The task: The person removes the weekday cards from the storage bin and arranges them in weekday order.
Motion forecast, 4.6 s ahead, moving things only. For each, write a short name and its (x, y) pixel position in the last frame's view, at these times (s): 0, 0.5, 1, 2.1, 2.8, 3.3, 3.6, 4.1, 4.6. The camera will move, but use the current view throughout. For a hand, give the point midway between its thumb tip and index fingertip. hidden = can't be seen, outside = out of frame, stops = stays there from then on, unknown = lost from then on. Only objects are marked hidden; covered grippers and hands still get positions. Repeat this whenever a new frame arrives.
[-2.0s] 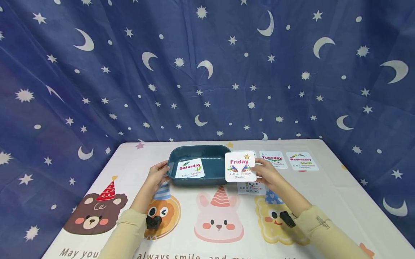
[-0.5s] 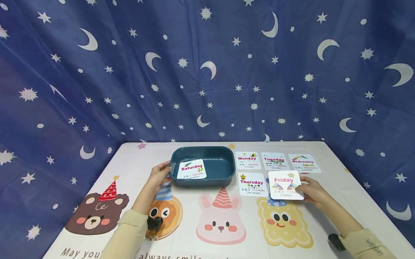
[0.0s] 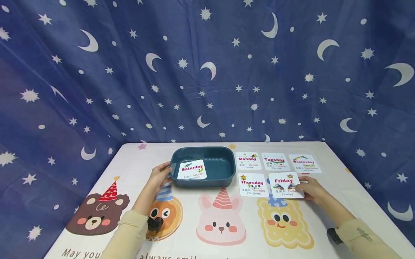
right hand: (295, 185) (294, 186) (295, 185) (286, 173) (262, 165) (244, 159) (232, 157) (219, 156) (212, 159)

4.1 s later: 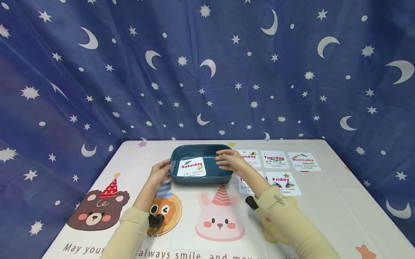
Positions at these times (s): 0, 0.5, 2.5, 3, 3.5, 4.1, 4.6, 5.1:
Saturday card: (191, 168) (191, 168) (188, 168) (190, 166) (191, 163) (193, 157) (195, 155) (199, 155)
right hand: (218, 154) (211, 157) (195, 167) unknown

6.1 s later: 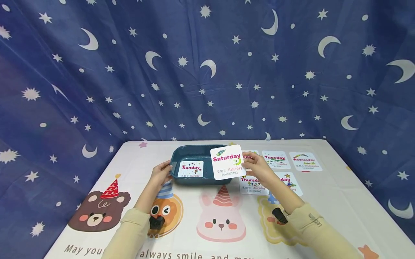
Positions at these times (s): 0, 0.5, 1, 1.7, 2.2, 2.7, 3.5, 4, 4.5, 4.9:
Saturday card: (228, 162) (252, 166) (274, 169) (300, 173) hidden hidden (316, 184) stops
right hand: (241, 160) (265, 165) (285, 169) (311, 174) unknown

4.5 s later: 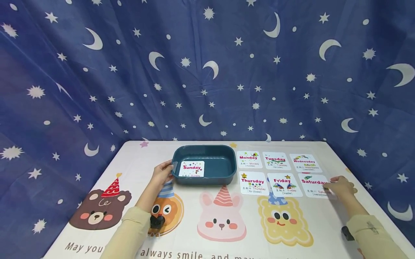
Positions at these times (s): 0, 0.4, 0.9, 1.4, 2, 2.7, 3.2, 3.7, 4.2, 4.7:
right hand: (329, 184) (325, 178) (303, 170) (283, 166) (263, 159) (234, 156) (220, 158) (213, 160) (210, 163) (203, 165)

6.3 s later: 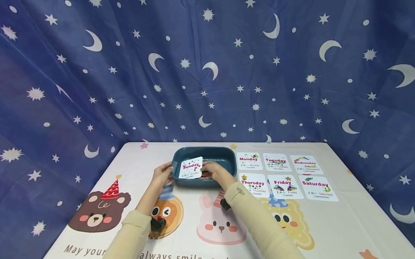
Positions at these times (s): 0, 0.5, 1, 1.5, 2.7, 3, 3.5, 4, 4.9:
Sunday card: (191, 168) (190, 165) (192, 163) (196, 158) (219, 161) (226, 166) (240, 181) (252, 195) (260, 215)
right hand: (197, 167) (199, 165) (201, 163) (207, 159) (230, 161) (237, 166) (249, 179) (261, 192) (269, 208)

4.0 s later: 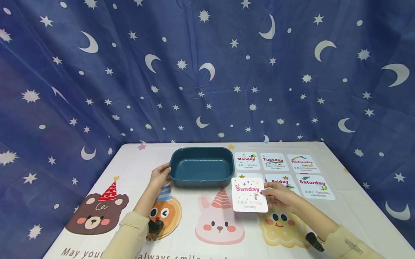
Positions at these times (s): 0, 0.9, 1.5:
Sunday card: (249, 194) (258, 214) hidden
right hand: (258, 192) (267, 207) unknown

